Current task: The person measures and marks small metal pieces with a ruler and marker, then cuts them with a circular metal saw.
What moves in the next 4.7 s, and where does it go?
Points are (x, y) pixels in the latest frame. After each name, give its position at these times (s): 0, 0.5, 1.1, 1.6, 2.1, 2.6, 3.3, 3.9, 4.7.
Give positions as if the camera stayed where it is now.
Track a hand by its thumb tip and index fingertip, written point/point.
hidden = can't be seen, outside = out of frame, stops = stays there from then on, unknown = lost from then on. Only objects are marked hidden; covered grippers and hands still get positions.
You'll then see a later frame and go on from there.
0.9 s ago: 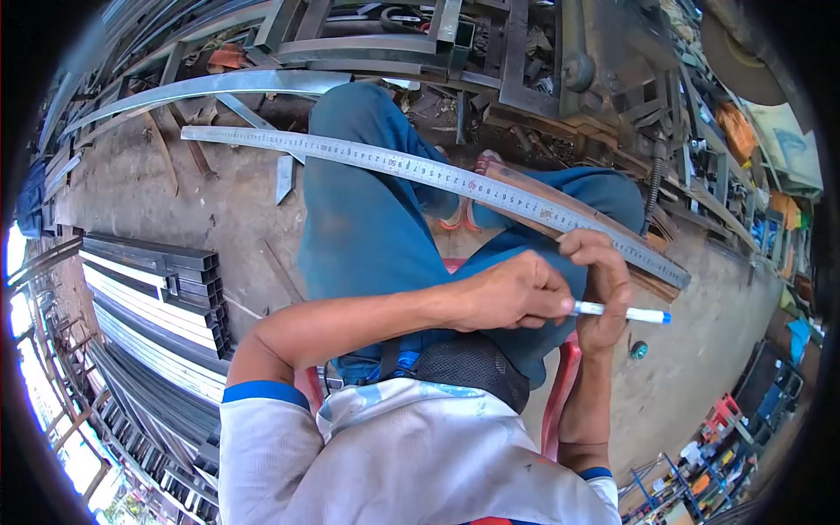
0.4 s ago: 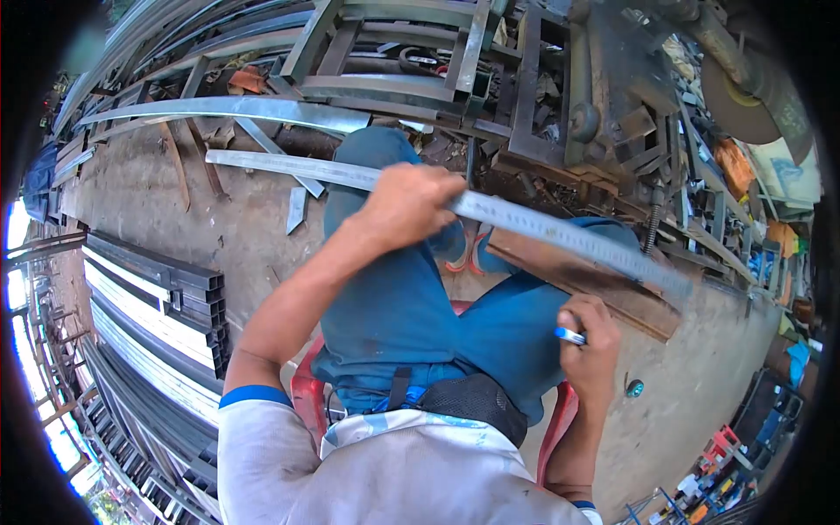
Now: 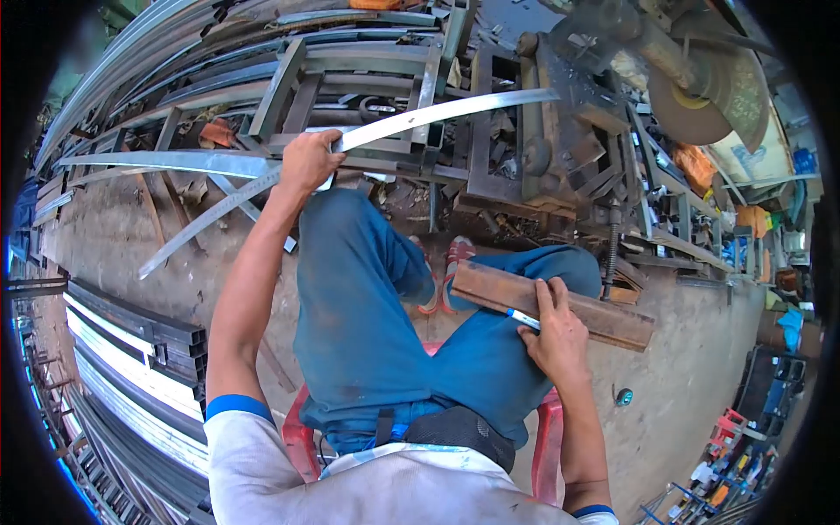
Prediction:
long steel ruler: (348, 140) (376, 81) (482, 108) stops
white marker with blue end: (526, 319) (519, 307) (556, 287) (568, 320) (588, 314) (631, 254) (625, 225) (618, 216) (621, 218)
rusty brown metal bar: (554, 306) (564, 288) (578, 267) (598, 299) (599, 304) (652, 177) (650, 153) (650, 148) (650, 146)
left hand: (342, 155)/(342, 136) (367, 91)/(366, 83) (534, 225)/(543, 205) (508, 301)/(504, 270) (514, 301)/(488, 279) (600, 156)/(584, 136) (620, 140)/(614, 124) stops
right hand: (527, 333)/(545, 285) (530, 320)/(542, 277) (553, 300)/(567, 254) (563, 328)/(589, 277) (581, 323)/(605, 294) (637, 231)/(647, 225) (626, 209)/(629, 208) (618, 200)/(616, 199) (621, 205)/(619, 203)

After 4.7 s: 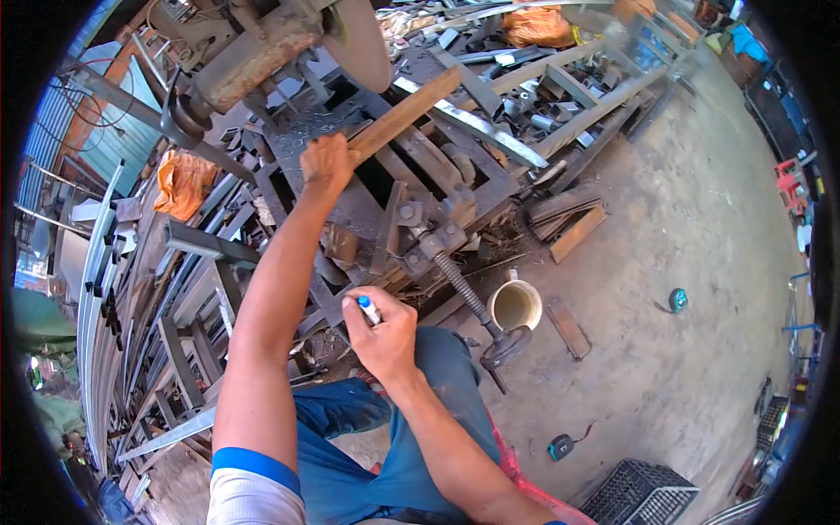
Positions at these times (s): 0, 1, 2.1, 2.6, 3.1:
white marker with blue end: (370, 310) (351, 317) hidden hidden (750, 387)
right hand: (351, 301)/(354, 296) (338, 313)/(340, 307) unknown

